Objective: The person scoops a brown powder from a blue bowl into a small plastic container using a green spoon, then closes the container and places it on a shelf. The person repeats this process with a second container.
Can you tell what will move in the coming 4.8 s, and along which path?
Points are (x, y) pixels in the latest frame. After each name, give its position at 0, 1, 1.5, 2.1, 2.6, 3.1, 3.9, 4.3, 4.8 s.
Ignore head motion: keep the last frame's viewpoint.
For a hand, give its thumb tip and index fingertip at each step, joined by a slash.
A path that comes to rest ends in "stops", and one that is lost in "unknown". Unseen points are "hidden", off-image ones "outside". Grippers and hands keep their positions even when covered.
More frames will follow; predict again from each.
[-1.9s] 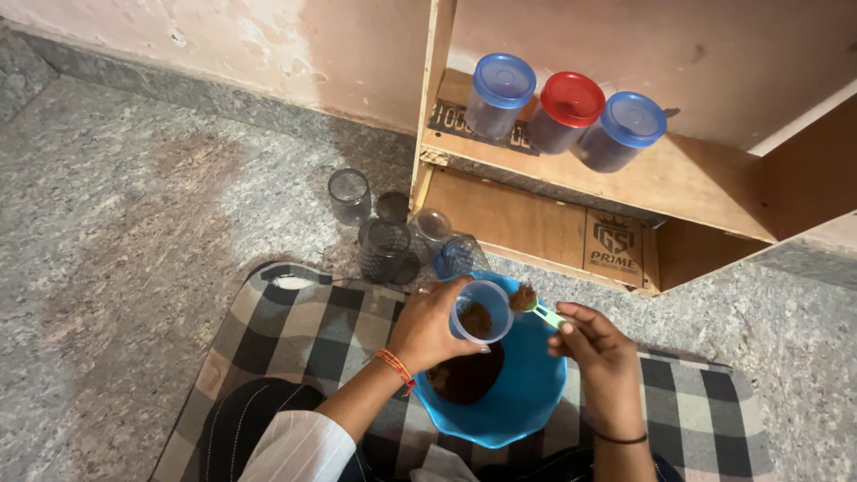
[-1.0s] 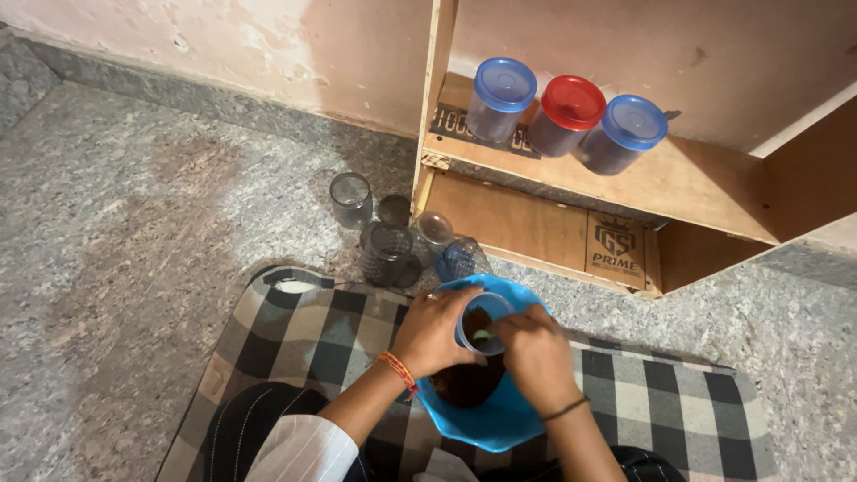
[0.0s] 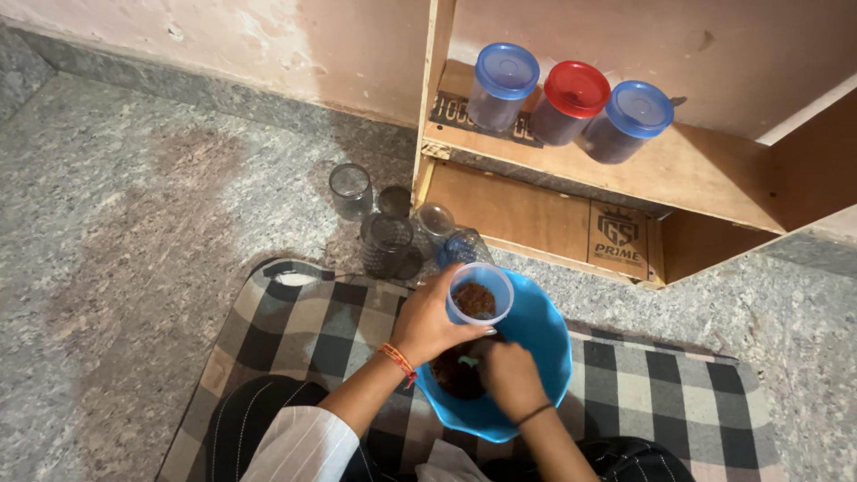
small green spoon: (467, 360) (457, 370) (488, 363) (539, 340) (510, 306) (501, 309) (472, 365) (456, 382) (470, 374)
right hand: (486, 360)/(474, 355) (474, 367)/(463, 361) (510, 364)/(500, 356) (571, 345)/(557, 336) (542, 327)/(535, 309) (536, 337)/(523, 324) (494, 369)/(484, 368) (472, 379)/(462, 374) (489, 367)/(478, 360)

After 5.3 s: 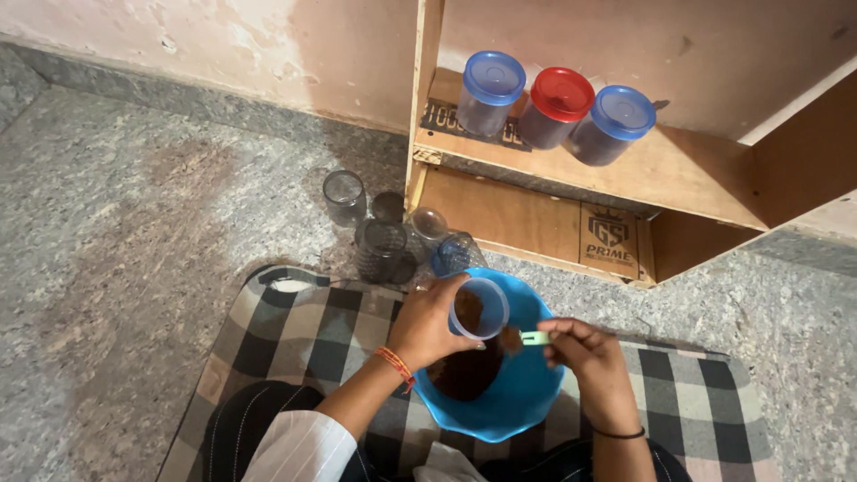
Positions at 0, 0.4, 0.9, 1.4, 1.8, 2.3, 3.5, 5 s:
small green spoon: (526, 339) (510, 310) (487, 325) (544, 327) (479, 377) (459, 387) (459, 380) (494, 319)
right hand: (557, 335)/(543, 329) (537, 329)/(533, 314) (521, 352)/(502, 334) (574, 347)/(569, 337) (505, 378)/(492, 377) (470, 378)/(461, 373) (472, 368)/(464, 372) (531, 340)/(507, 328)

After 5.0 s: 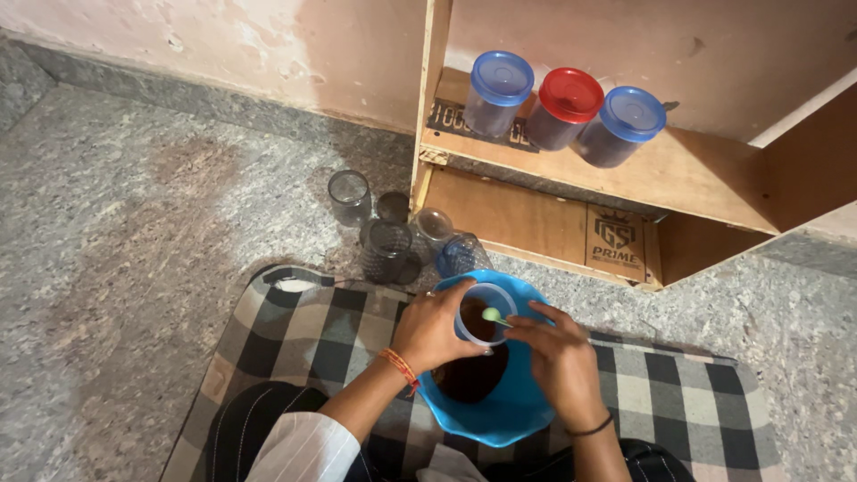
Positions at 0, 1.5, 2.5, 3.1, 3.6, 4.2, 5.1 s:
clear plastic container: (485, 316) (482, 305) (483, 315) (484, 317) (469, 308) (462, 308) (437, 268)
small green spoon: (497, 319) (449, 366) (532, 322) (504, 313) (531, 322) (515, 327) (495, 367)
left hand: (483, 350)/(471, 278) (487, 339)/(466, 269) (483, 350)/(474, 275) (485, 352)/(474, 277) (470, 339)/(456, 270) (463, 339)/(452, 272) (450, 299)/(421, 239)
right hand: (534, 340)/(510, 328) (465, 362)/(458, 358) (566, 320)/(552, 313) (532, 337)/(516, 324) (564, 331)/(557, 319) (541, 336)/(538, 323) (550, 357)/(559, 338)

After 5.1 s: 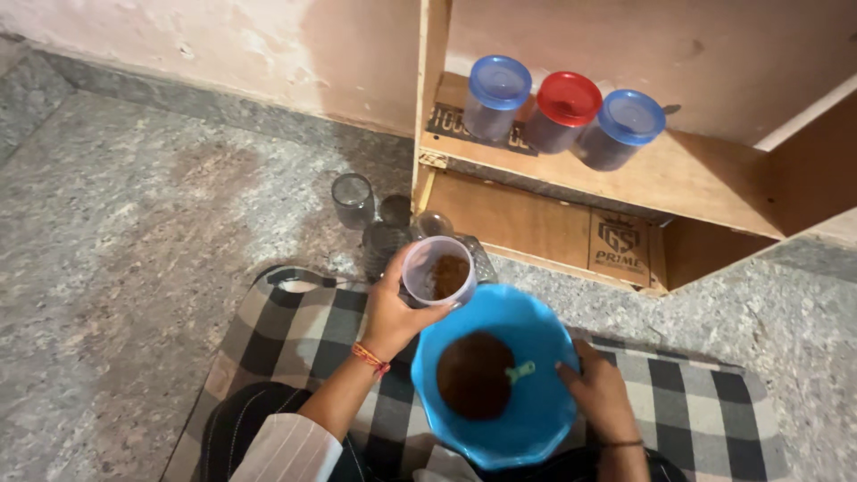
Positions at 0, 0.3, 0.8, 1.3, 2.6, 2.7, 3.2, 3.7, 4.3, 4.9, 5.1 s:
clear plastic container: (438, 273) (420, 258) (393, 232) (411, 239) (369, 222) (356, 219) (415, 250) (486, 327) (487, 343) (492, 335) (484, 322)
blue plastic bowl: (494, 375) (453, 396) (480, 389) stops
blue plastic lid: (456, 260) (456, 260) (456, 260) hidden (465, 281) (471, 285) (529, 278) (557, 331) (527, 354) (511, 373) (540, 363)
textured drinking glass: (479, 261) (479, 261) (479, 261) (470, 260) (545, 276) stops
left hand: (450, 305)/(422, 245) (435, 282)/(398, 230) (412, 256)/(365, 208) (425, 264)/(384, 213) (390, 245)/(341, 203) (384, 239)/(330, 201) (431, 274)/(406, 229) (500, 368)/(481, 296) (509, 381)/(491, 305) (497, 365)/(487, 301) (502, 360)/(477, 290)
right hand: (554, 365)/(563, 345) (519, 385)/(526, 356) (548, 351)/(552, 329) (475, 296)/(491, 281) (479, 318)/(474, 306) (480, 316)/(476, 306) (566, 287)/(558, 283) (593, 322)/(584, 324) (562, 332)/(549, 322) (488, 398)/(523, 311) (525, 377)/(557, 316)

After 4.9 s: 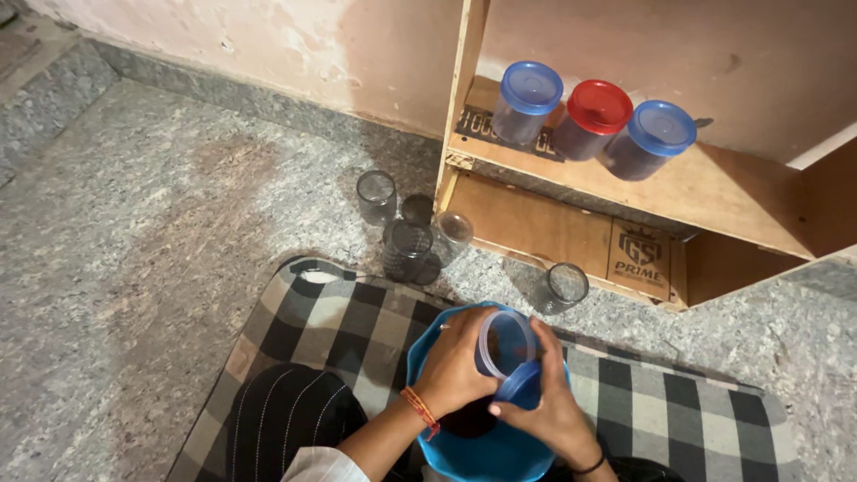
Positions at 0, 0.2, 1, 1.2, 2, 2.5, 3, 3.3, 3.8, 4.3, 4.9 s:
clear plastic container: (502, 344) (495, 331) (503, 366) (500, 366) (497, 370) (495, 370) (494, 371) (493, 372) (493, 373) (503, 358) (495, 371)
blue plastic lid: (521, 386) (553, 379) (529, 371) (524, 369) (517, 370) (515, 371) (511, 369) (509, 369) (507, 369) (562, 358) (511, 369)
left hand: (506, 376)/(499, 310) (512, 371)/(490, 298) (511, 400)/(510, 330) (509, 402)/(506, 331) (504, 404)/(504, 331) (507, 408)/(506, 331) (509, 408)/(504, 330) (505, 398)/(502, 330) (504, 390)/(500, 329) (511, 402)/(502, 317) (507, 387)/(504, 328)
right hand: (495, 408)/(534, 322) (534, 390)/(570, 329) (505, 393)/(547, 318) (506, 390)/(533, 318) (497, 401)/(521, 331) (497, 405)/(519, 337) (497, 410)/(512, 340) (496, 413)/(508, 349) (493, 414)/(508, 342) (548, 401)/(578, 322) (495, 411)/(513, 342)

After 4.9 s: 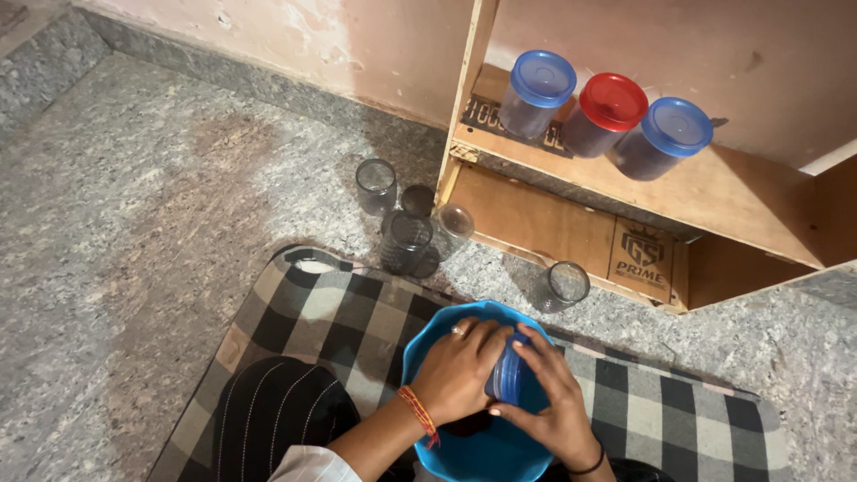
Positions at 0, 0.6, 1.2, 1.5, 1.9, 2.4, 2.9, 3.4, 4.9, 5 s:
clear plastic container: (494, 371) (495, 371) (491, 376) (491, 375) (490, 376) (485, 377) (485, 369) (485, 366) (511, 386) (513, 385)
left hand: (505, 387)/(505, 327) (503, 390)/(504, 325) (507, 402)/(508, 334) (506, 394)/(503, 332) (502, 388)/(501, 333) (495, 402)/(501, 333) (497, 393)/(497, 323) (496, 387)/(497, 321) (514, 431)/(517, 334) (519, 427)/(514, 333)
right hand: (492, 411)/(514, 342) (491, 412)/(512, 340) (495, 415)/(509, 358) (491, 419)/(506, 357) (487, 421)/(500, 355) (494, 415)/(499, 355) (493, 399)/(520, 336) (495, 399)/(518, 331) (495, 418)/(587, 337) (495, 415)/(587, 340)

